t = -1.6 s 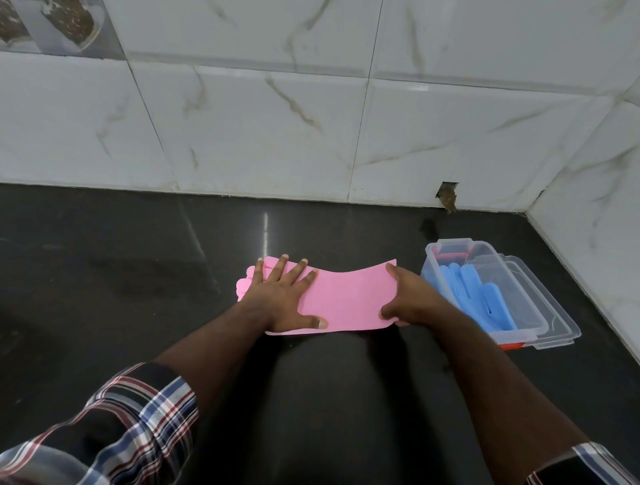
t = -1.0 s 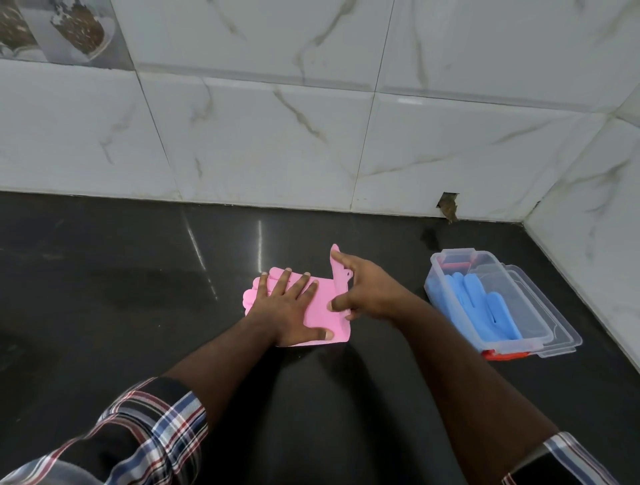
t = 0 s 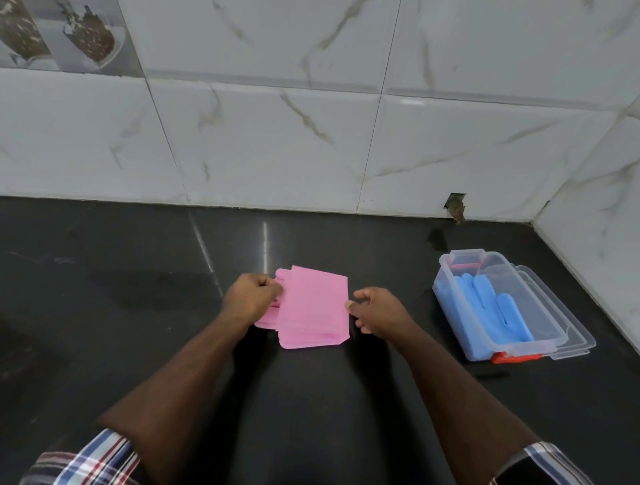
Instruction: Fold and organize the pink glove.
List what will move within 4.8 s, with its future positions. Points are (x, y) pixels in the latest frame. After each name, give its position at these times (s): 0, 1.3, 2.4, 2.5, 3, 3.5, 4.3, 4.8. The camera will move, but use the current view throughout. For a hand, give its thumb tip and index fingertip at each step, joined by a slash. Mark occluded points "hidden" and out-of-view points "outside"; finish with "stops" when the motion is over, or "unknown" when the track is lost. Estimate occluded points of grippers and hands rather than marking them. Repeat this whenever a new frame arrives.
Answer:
pink rubber glove: (309, 307) (301, 309) (295, 308) (295, 308) (294, 307) (333, 272) (342, 335) (350, 335)
left hand: (279, 291)/(279, 299) (278, 294)/(270, 313) (262, 289)/(257, 303) (259, 290)/(255, 306) (265, 289)/(265, 304) (321, 256)/(331, 262) (312, 298)/(319, 296) (306, 283)/(308, 302)
right hand: (347, 304)/(355, 298) (327, 299)/(342, 309) (309, 308)/(323, 305) (308, 308)/(323, 305) (303, 301)/(306, 293) (338, 300)/(323, 285) (374, 328)/(375, 299) (381, 328)/(391, 317)

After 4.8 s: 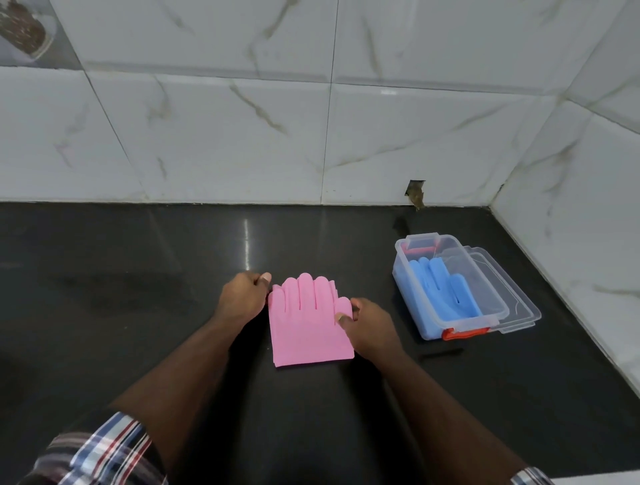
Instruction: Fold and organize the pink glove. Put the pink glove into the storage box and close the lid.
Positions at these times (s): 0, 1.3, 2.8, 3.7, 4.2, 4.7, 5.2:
pink rubber glove: (309, 323) (309, 319) (311, 317) (315, 278) (397, 274) (413, 282) (417, 288)
left hand: (264, 274)/(267, 293) (284, 289)/(278, 306) (305, 286)/(299, 302) (298, 244)/(297, 238) (379, 239)/(379, 238) (413, 247)/(393, 252) (429, 258)/(400, 252)
right hand: (339, 314)/(350, 303) (332, 314)/(348, 302) (314, 328)/(315, 305) (332, 262)/(352, 245) (418, 255)/(420, 248) (436, 264)/(433, 254) (431, 272)/(431, 262)

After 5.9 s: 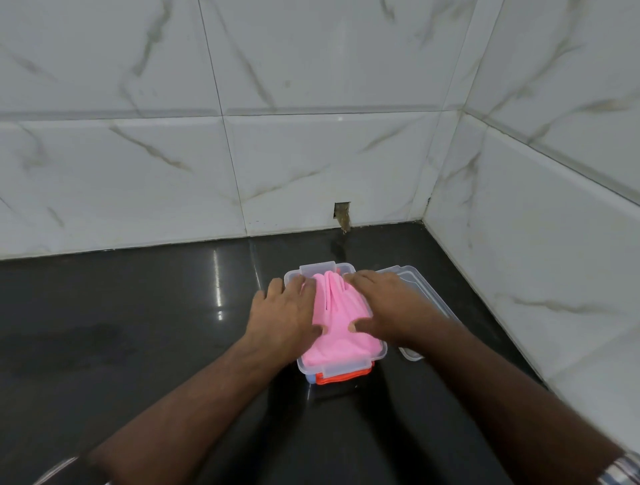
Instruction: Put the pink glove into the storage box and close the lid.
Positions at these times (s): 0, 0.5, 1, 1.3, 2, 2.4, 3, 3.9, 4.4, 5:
pink rubber glove: (337, 322) (333, 319) (331, 322) (320, 319) (263, 321) (265, 330) stops
clear storage box with red latches: (334, 326) (334, 326) (332, 326) (325, 325) (274, 331) (265, 338) (273, 338) stops
clear plastic lid: (419, 306) (419, 306) (419, 306) (419, 306) (419, 306) (419, 306) (414, 307) (369, 233) (291, 281) (279, 310)
left hand: (327, 322)/(314, 276) (323, 350)/(309, 308) (307, 306)/(317, 299) (289, 313)/(305, 307) (253, 337)/(253, 314) (269, 318)/(270, 300) (372, 353)/(385, 339) (321, 240)/(333, 252) (240, 290)/(244, 274) (214, 311)/(221, 306)
right hand: (347, 324)/(344, 272) (357, 346)/(345, 305) (348, 320)/(339, 295) (325, 341)/(327, 316) (276, 330)/(274, 313) (286, 323)/(280, 313) (380, 343)/(379, 335) (405, 262)/(393, 261) (339, 283)/(338, 270) (326, 303)/(326, 286)

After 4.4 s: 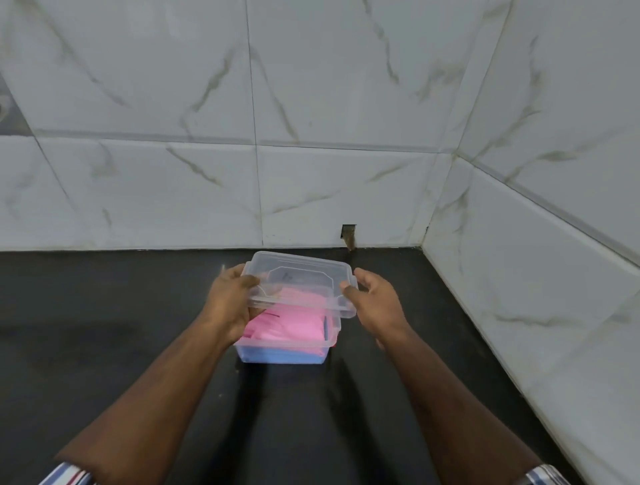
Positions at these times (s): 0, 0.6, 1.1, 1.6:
clear plastic lid: (299, 284) (287, 312) (286, 313) (284, 316)
left hand: (259, 282)/(263, 270) (234, 300)/(239, 298) (238, 300)/(240, 299) (239, 303)/(238, 282)
right hand: (341, 282)/(341, 273) (329, 302)/(329, 288) (309, 301)/(316, 280) (305, 305)/(316, 287)

